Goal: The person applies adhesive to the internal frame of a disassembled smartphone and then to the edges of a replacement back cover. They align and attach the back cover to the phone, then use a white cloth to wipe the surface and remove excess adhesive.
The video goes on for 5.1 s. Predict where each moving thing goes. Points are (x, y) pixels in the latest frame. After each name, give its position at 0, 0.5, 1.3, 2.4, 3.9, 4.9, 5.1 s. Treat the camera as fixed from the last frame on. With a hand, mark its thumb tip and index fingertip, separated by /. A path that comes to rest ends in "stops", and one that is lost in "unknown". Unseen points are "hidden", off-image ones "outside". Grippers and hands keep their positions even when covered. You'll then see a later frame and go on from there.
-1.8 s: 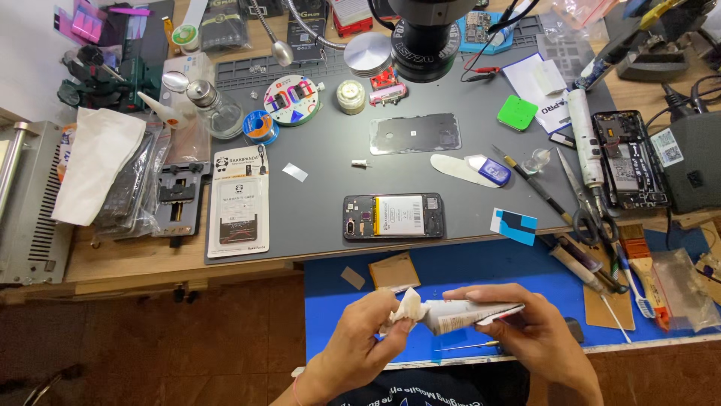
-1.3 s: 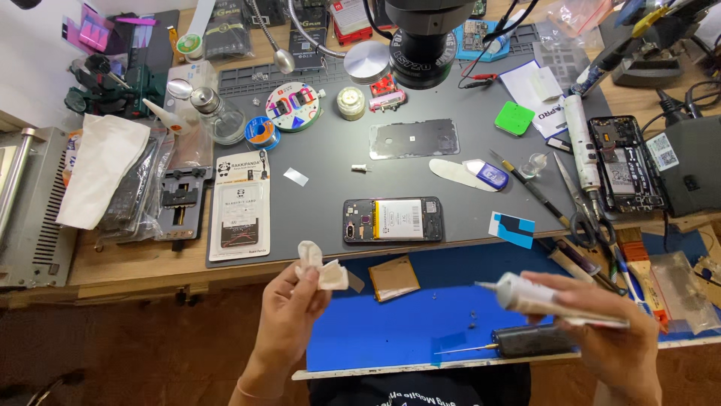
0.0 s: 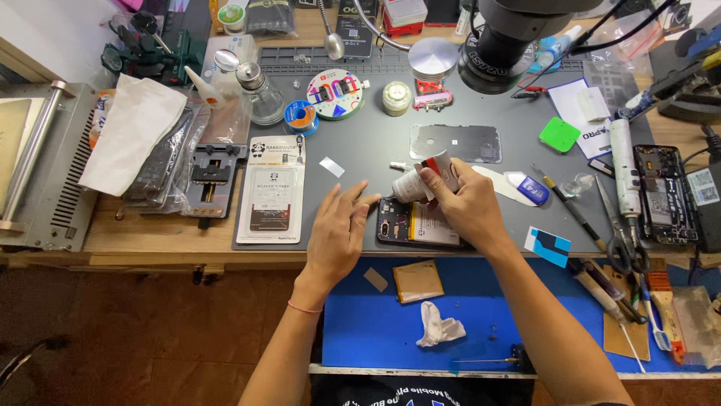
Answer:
white adhesive tube: (425, 180) (426, 177) (443, 179) (471, 184) (527, 200) (534, 230) (535, 237)
right hand: (425, 172)/(435, 187) (429, 168)/(437, 185) (445, 171)/(453, 188) (478, 175)/(487, 186) (547, 191)/(547, 210) (535, 210)/(543, 236) (532, 216)/(545, 246)

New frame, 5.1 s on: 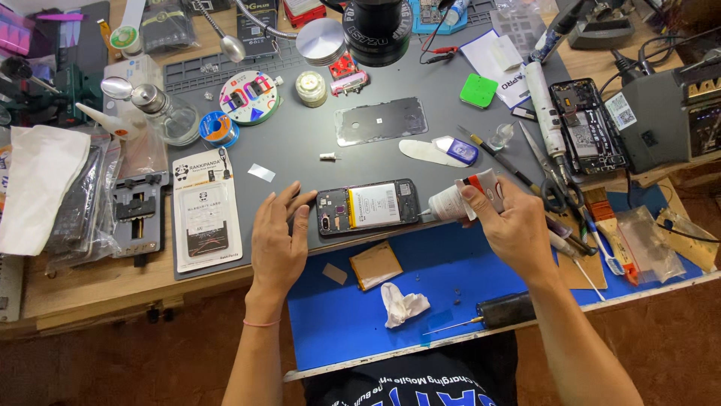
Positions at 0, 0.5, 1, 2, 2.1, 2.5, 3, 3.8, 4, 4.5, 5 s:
white adhesive tube: (463, 198) (482, 219) (500, 216) (372, 178) (360, 178) (341, 184) (350, 183) (368, 188) (374, 188) (389, 192) (404, 195)
open smartphone with white battery: (367, 208) (369, 217) (396, 246) (358, 244) stops
left hand: (306, 207)/(302, 189) (338, 257)/(309, 204) (385, 293)/(344, 251) (360, 257)/(374, 238) (357, 257)/(368, 235) (357, 259)/(369, 238) (356, 258)/(368, 237) (354, 257)/(366, 238) (355, 257)/(365, 238) (354, 259)/(358, 238) (354, 257)/(357, 238)
right hand: (454, 178)/(476, 205) (511, 217)/(487, 217) (516, 220)/(511, 210) (372, 166)/(375, 178) (357, 169)/(365, 178) (337, 174)/(351, 187) (349, 172)/(370, 186) (367, 178)/(397, 192) (372, 180)/(401, 193) (389, 183)/(408, 196) (404, 187)/(421, 200)

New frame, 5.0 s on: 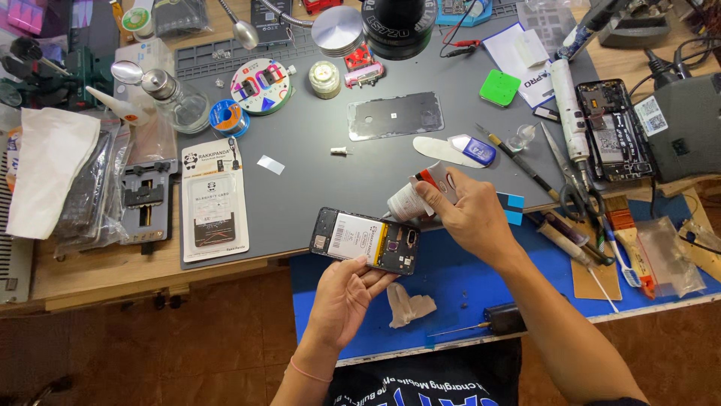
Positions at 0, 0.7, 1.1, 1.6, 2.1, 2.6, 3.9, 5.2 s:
white adhesive tube: (418, 195) (438, 202) (453, 206) (467, 217) (466, 232) (463, 252) (489, 232) (432, 232)
open smartphone with white battery: (365, 240) (364, 241) (365, 240) (365, 239) (364, 239) (364, 239) (331, 284) (366, 278)
left hand: (362, 256)/(366, 236) (362, 258)/(367, 234) (363, 257)/(367, 234) (363, 257)/(365, 232) (362, 256)/(367, 234) (362, 257)/(365, 234) (275, 300)/(334, 258) (307, 279)/(361, 253)
right hand: (419, 187)/(435, 201) (440, 193)/(452, 203) (458, 196)/(468, 210) (471, 211)/(479, 218) (470, 229)/(478, 240) (466, 253)/(474, 253) (519, 224)/(499, 216) (437, 236)/(446, 230)

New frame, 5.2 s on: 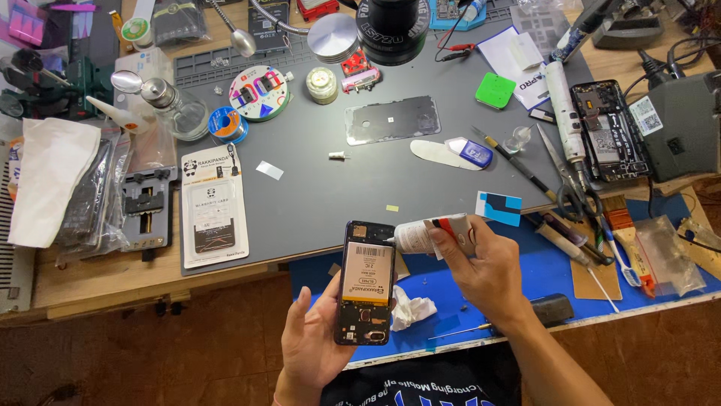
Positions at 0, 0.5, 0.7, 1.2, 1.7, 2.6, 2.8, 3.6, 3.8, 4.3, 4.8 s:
white adhesive tube: (431, 236) (515, 219) (496, 220) (474, 219) (411, 246) (399, 258) (418, 250) (414, 273) (480, 252) (523, 242) (564, 252)
open smartphone with white battery: (366, 283) (363, 271) (385, 265) (379, 252) (380, 265) (376, 266) (374, 263) (370, 257) (372, 236) (372, 213) (370, 211)
left hand: (307, 285)/(361, 258) (293, 271)/(356, 247) (306, 256)/(377, 242) (289, 252)/(357, 230) (306, 258)/(370, 238) (304, 259)/(368, 240) (297, 260)/(362, 240) (292, 256)/(354, 233) (304, 232)/(355, 217) (300, 206)/(314, 190) (276, 200)/(270, 180)
right hand: (437, 240)/(446, 233) (540, 202)/(500, 203) (504, 203)/(477, 209) (488, 200)/(457, 208) (421, 245)/(425, 237) (403, 258)/(412, 254) (428, 241)/(428, 242) (414, 272)/(424, 270) (511, 230)/(477, 234) (557, 233)/(524, 229) (598, 244)/(571, 242)

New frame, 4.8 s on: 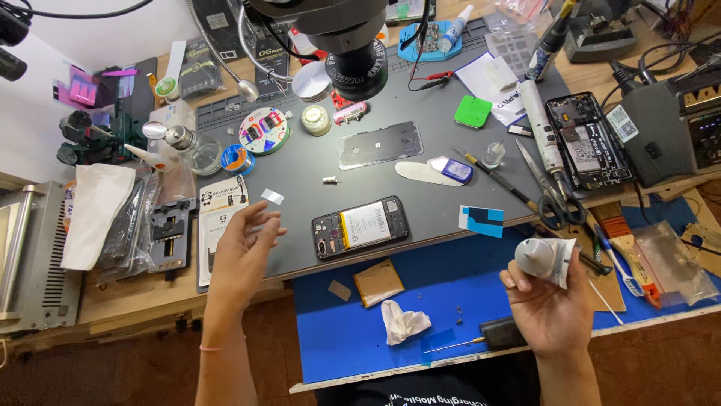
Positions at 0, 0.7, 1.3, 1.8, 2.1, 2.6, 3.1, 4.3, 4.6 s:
white adhesive tube: (544, 258) (493, 262) (432, 264) (424, 261) (423, 263) (431, 271) (441, 285) (370, 300) (370, 300)
small white tube cap: (329, 179) (400, 258) (395, 273) (395, 273) (396, 275) (409, 282) hidden (460, 272) (460, 272)
purple phone back cover: (380, 145) (380, 145) (380, 145) (380, 145) (380, 145) (380, 145) (380, 145) (384, 137) (368, 172)
left hand: (272, 221)/(269, 205) (396, 262)/(406, 250) (393, 278)/(396, 268) (390, 278)/(394, 269) (390, 280)/(396, 269) (401, 290)/(406, 270) (399, 295)/(399, 264) (265, 311)/(271, 292) (268, 300)/(275, 281)
right hand: (577, 249)/(548, 249) (493, 273)/(485, 236) (466, 268)/(474, 228) (463, 268)/(473, 226) (463, 268)/(473, 228) (464, 287)/(504, 236) (458, 292)/(456, 248) (397, 162)/(398, 120) (384, 176)/(383, 167)

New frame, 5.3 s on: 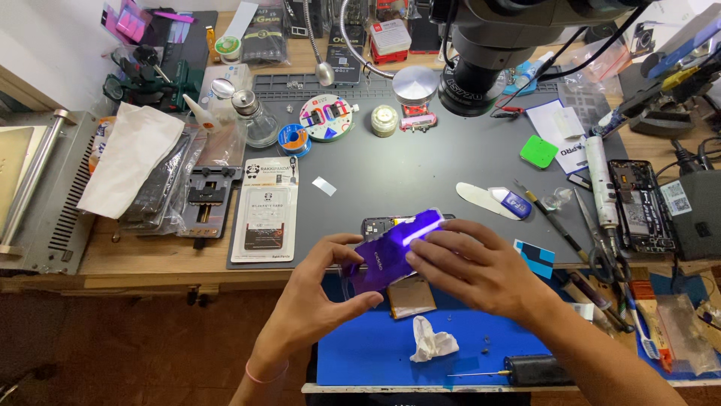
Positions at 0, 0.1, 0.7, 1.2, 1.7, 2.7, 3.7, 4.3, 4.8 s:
purple phone back cover: (394, 253) (383, 249) (330, 177) (339, 179) (343, 182) (334, 176) (340, 179) stops
small red fan with pink battery: (417, 117) (417, 117) (420, 120) (420, 124) (447, 214) (377, 233) (406, 229) (373, 228) (445, 219)
left hand: (378, 295)/(361, 266) (379, 290)/(366, 256) (350, 209)/(322, 187) (359, 210)/(326, 185) (356, 213)/(324, 187) (348, 211)/(317, 189) stops
right hand: (425, 260)/(407, 253) (415, 261)/(396, 249) (428, 135)/(428, 105) (416, 145)/(422, 100) (451, 245)/(447, 181) (380, 259)/(368, 205) (406, 257)/(412, 199) (370, 255)/(368, 197) (444, 248)/(458, 189)

